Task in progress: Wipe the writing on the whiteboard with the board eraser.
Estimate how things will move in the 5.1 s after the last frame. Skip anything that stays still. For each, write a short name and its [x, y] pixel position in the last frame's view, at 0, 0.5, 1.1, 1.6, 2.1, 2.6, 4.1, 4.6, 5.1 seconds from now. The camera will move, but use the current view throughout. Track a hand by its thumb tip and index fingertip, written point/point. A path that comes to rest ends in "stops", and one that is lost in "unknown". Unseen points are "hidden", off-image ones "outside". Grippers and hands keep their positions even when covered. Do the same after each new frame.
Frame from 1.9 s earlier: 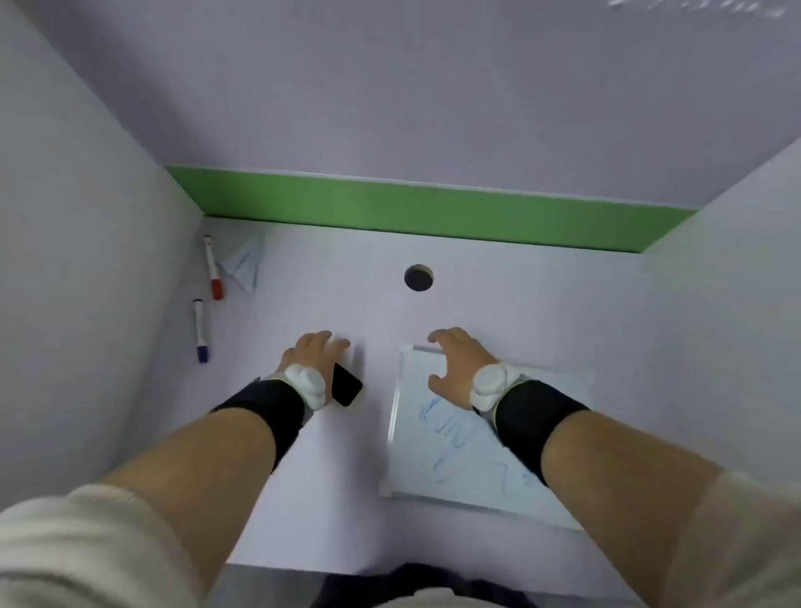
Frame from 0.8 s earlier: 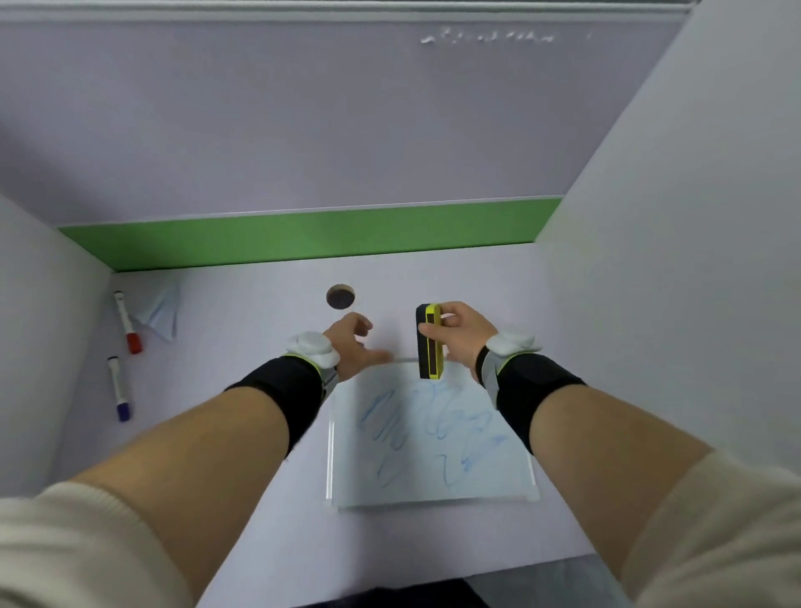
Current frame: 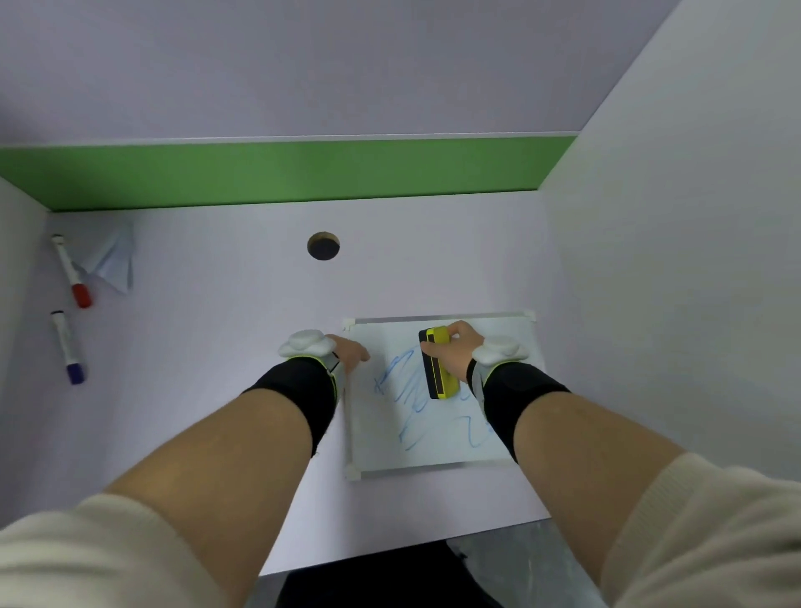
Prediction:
yellow and black board eraser: [438, 364] [515, 346] [516, 302] [533, 134] outside outside outside outside outside
small framed whiteboard: [441, 396] [449, 394] [439, 347] [411, 222] [453, 64] outside outside outside outside
right hand: [421, 342]/[441, 339] [505, 321]/[524, 328] [513, 271]/[525, 287] [510, 79]/[534, 96] outside outside outside outside outside

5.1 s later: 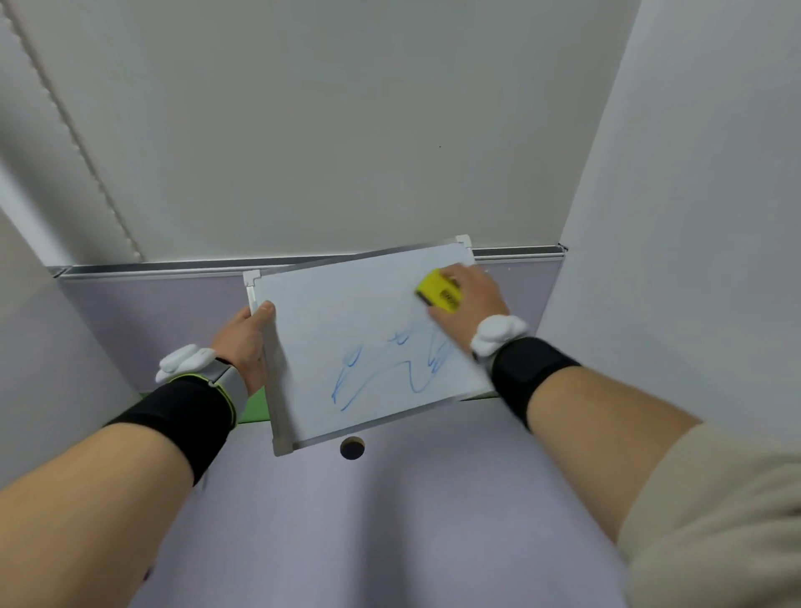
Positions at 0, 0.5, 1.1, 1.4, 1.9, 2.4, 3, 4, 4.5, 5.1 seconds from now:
yellow and black board eraser: [439, 292] [427, 295] [395, 302] [351, 304] [397, 252] [409, 252] [339, 319] [387, 272] [398, 257] [485, 226]
small framed whiteboard: [373, 342] [372, 343] [381, 318] [391, 288] [385, 248] [374, 245] [374, 245] [356, 242] [360, 263] [374, 265]
left hand: [268, 305]/[278, 309] [270, 302]/[281, 308] [273, 295]/[282, 295] [279, 268]/[290, 278] [278, 220]/[286, 221] [262, 212]/[273, 221] [263, 218]/[273, 224] [243, 217]/[250, 224] [248, 223]/[257, 229] [256, 219]/[267, 224]
right hand: [429, 306]/[440, 281] [418, 314]/[430, 282] [387, 319]/[395, 289] [346, 321]/[350, 288] [387, 272]/[399, 239] [396, 273]/[415, 239] [335, 342]/[332, 302] [373, 297]/[391, 266] [387, 282]/[399, 250] [465, 245]/[492, 221]

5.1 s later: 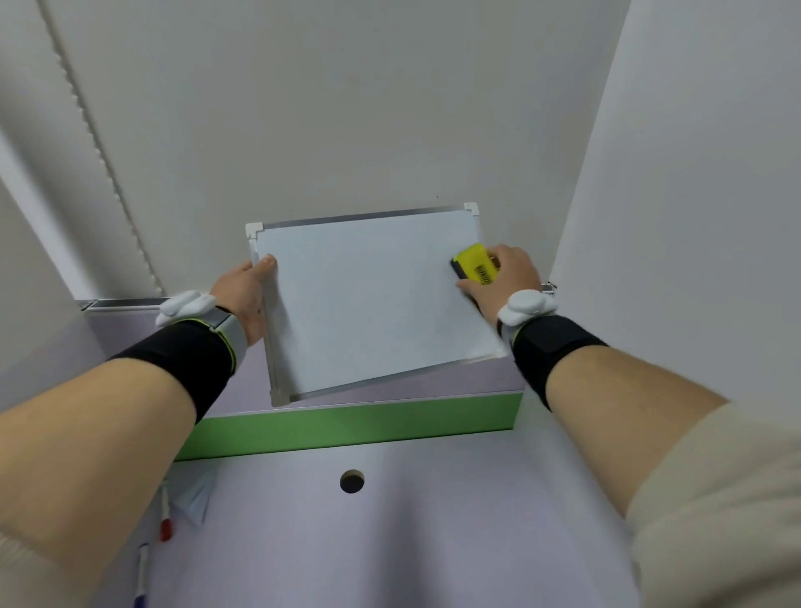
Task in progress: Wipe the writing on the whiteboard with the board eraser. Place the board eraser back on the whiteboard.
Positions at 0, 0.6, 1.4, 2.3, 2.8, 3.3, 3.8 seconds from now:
yellow and black board eraser: [476, 267] [438, 269] [402, 371] [414, 509] [401, 493] [385, 473] [405, 492]
small framed whiteboard: [377, 301] [393, 310] [388, 426] [382, 578] stops
left hand: [273, 260]/[282, 264] [302, 262]/[309, 269] [309, 380]/[316, 380] [306, 528]/[310, 539] [312, 529]/[298, 518] [372, 500]/[370, 475] [396, 506]/[392, 483]
right hand: [458, 284]/[483, 263] [425, 290]/[446, 268] [393, 384]/[401, 362] [404, 506]/[411, 480] [398, 499]/[410, 475] [392, 485]/[397, 457] [419, 502]/[412, 492]

